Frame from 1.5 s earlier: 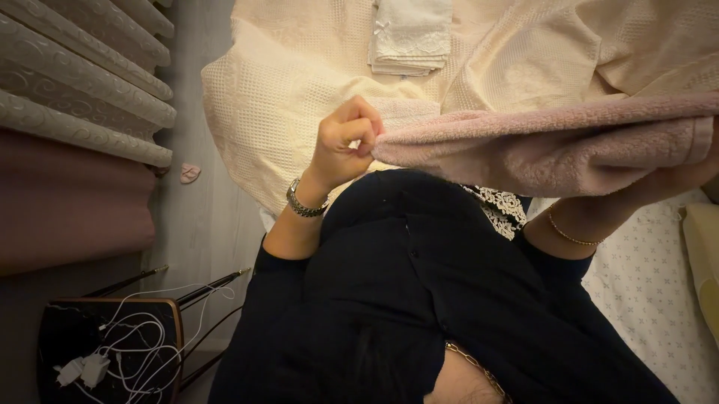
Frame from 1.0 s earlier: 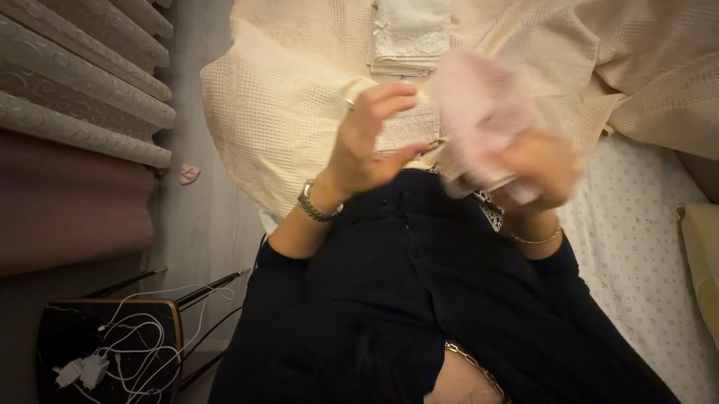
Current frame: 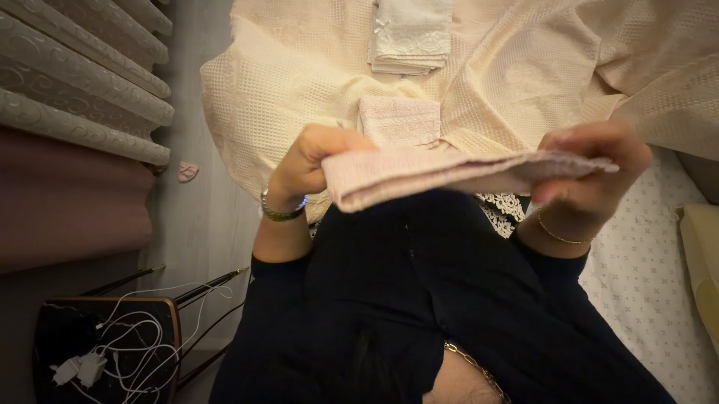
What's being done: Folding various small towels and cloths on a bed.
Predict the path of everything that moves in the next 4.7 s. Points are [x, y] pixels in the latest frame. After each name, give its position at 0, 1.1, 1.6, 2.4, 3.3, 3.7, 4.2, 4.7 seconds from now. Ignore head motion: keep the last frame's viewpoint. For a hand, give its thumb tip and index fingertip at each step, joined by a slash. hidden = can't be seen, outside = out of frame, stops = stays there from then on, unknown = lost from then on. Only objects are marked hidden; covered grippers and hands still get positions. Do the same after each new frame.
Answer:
dusty pink towel: [455, 175] [425, 126] [419, 103] [417, 122] [421, 90] [428, 87] [420, 90] [438, 34]
left hand: [360, 165]/[368, 152] [353, 106]/[337, 68] [358, 105]/[348, 66] [357, 89]/[363, 84] [410, 124]/[405, 75] [425, 133]/[424, 86] [394, 111]/[418, 93] [406, 22]/[407, 6]
right hand: [555, 191]/[572, 138] [485, 103]/[476, 95] [477, 116]/[487, 70] [475, 96]/[466, 93] [424, 114]/[437, 87] [438, 110]/[449, 82] [422, 124]/[425, 84] [420, 132]/[419, 106]

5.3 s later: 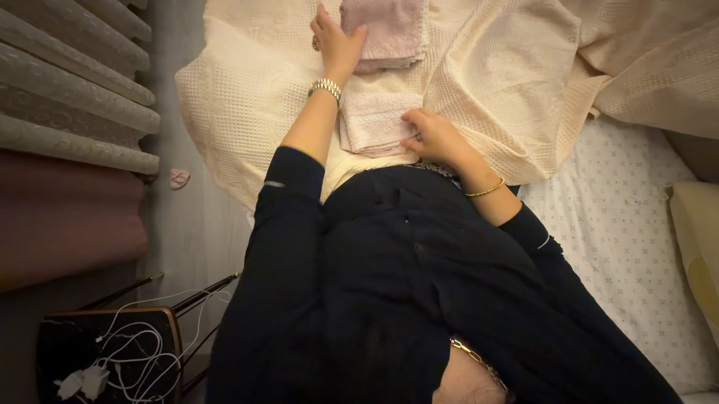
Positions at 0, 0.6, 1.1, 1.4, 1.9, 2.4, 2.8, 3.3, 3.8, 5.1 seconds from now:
dusty pink towel: [384, 31] [377, 47] stops
pale pink towel: [379, 122] [388, 127] [387, 127] [388, 126] [387, 127] [385, 127] [379, 116] [383, 106] [387, 107] [382, 126]
left hand: [363, 25]/[322, 2] [384, 153]/[389, 124] [382, 135]/[381, 129] [383, 127]/[382, 122] [383, 123]/[385, 119] [377, 128]/[383, 117] [346, 108]/[347, 93] [340, 93]/[333, 86] [353, 100]/[342, 98] [333, 130]/[317, 102]
right hand: [405, 143]/[404, 118] [407, 139]/[404, 120] [407, 130]/[409, 124] [408, 130]/[408, 119] [407, 131]/[407, 119] [411, 114]/[412, 110] [434, 87]/[435, 88] [451, 81]/[447, 84] [461, 83]/[450, 92] [458, 115]/[477, 100]

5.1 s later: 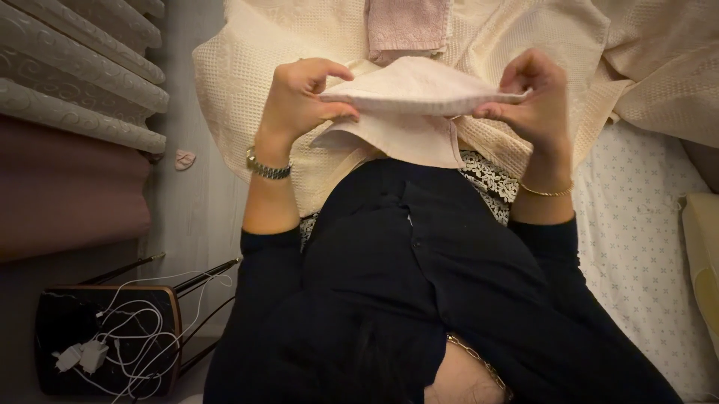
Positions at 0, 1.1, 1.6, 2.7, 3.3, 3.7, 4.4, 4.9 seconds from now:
pale pink towel: [413, 103] [422, 97] [437, 97] [347, 113] [449, 99] [438, 92] [421, 100] [410, 103]
left hand: [357, 108]/[343, 78] [302, 64]/[300, 50] [311, 74]/[304, 81] [240, 110]/[316, 72] [363, 122]/[373, 117] [290, 95]/[337, 83] [303, 85]/[299, 64] [314, 96]/[279, 43]
right hand: [485, 102]/[506, 87] [606, 56]/[607, 56] [606, 70]/[603, 84] [510, 191]/[458, 173] [516, 109]/[510, 54] [519, 97]/[527, 64] [552, 84]/[577, 56] [514, 98]/[541, 65]

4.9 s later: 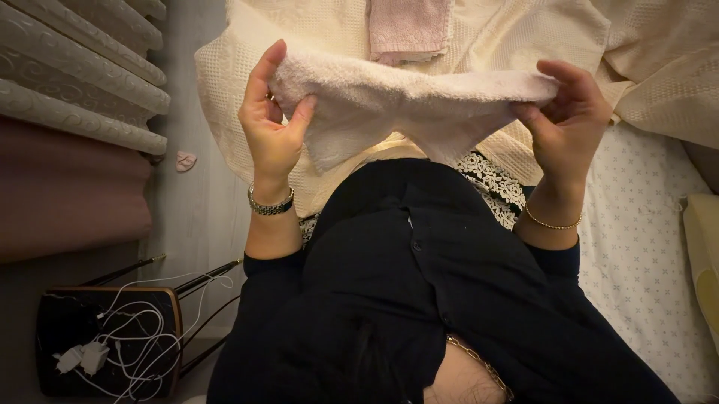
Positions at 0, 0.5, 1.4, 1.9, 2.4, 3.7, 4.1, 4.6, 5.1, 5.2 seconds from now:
pale pink towel: [410, 107] [420, 108] [418, 100] [423, 80] [425, 113] [434, 109] [432, 130] [424, 113] [424, 118] [424, 128]
left hand: [315, 99]/[280, 47] [303, 101]/[297, 78] [308, 81]/[284, 52] [288, 53]/[278, 45] [428, 135]/[428, 101] [336, 85]/[331, 78] [343, 120]/[339, 105] [337, 96]/[331, 84] [333, 104]/[331, 91] [329, 112]/[330, 98]
right hand: [514, 102]/[541, 70] [536, 92]/[556, 68] [558, 67]/[580, 46] [567, 45]/[581, 46] [451, 121]/[449, 107] [533, 83]/[540, 77] [560, 92]/[554, 89] [549, 84]/[537, 81] [549, 96]/[535, 97] [547, 106]/[534, 104]

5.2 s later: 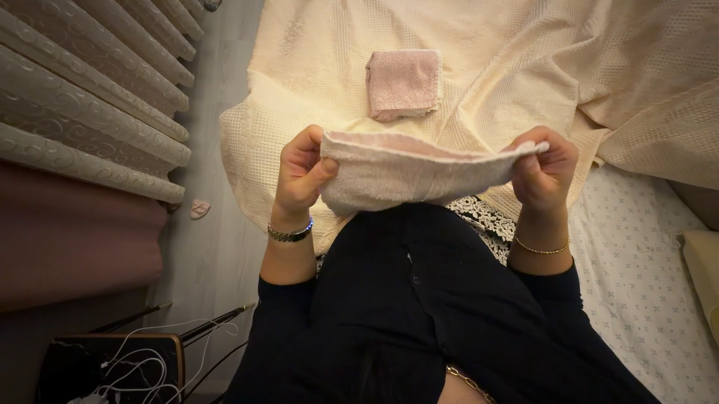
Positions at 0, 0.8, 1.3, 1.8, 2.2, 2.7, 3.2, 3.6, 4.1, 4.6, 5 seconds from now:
pale pink towel: [418, 172] [425, 126] [450, 110] [452, 108] [429, 131] [439, 65] [434, 79] [461, 111] [464, 131] [444, 188] [426, 164]
left hand: [333, 161]/[334, 149] [366, 100]/[354, 93] [459, 151]/[456, 135] [395, 111]/[386, 95] [344, 88]/[336, 76] [439, 100]/[435, 63] [451, 131]/[454, 84] [425, 123]/[403, 81] [425, 199]/[432, 188] [436, 207]/[442, 185] [404, 145]/[414, 143]
right hand: [528, 151]/[517, 149] [501, 109]/[514, 105] [480, 116]/[487, 113] [520, 102]/[521, 101] [546, 106]/[538, 109] [471, 75]/[470, 51] [475, 98]/[476, 51] [514, 90]/[501, 65] [498, 72]/[490, 63] [422, 181]/[411, 140] [472, 188]/[430, 155]

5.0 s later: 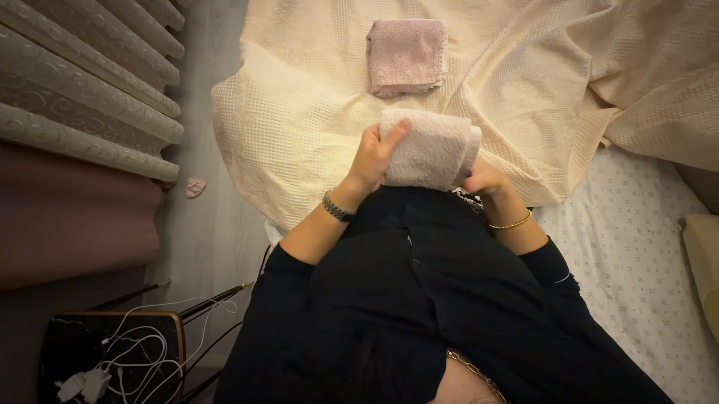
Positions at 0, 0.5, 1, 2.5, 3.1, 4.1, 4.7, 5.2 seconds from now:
pale pink towel: [429, 149] [436, 132] [428, 134] [415, 121] stops
left hand: [407, 128]/[418, 126] [403, 122]/[393, 112] [404, 144]/[405, 130] [393, 132]/[394, 113] stops
right hand: [477, 174]/[433, 139] [438, 141]/[430, 129] [432, 141]/[425, 129] [428, 138]/[419, 134] stops

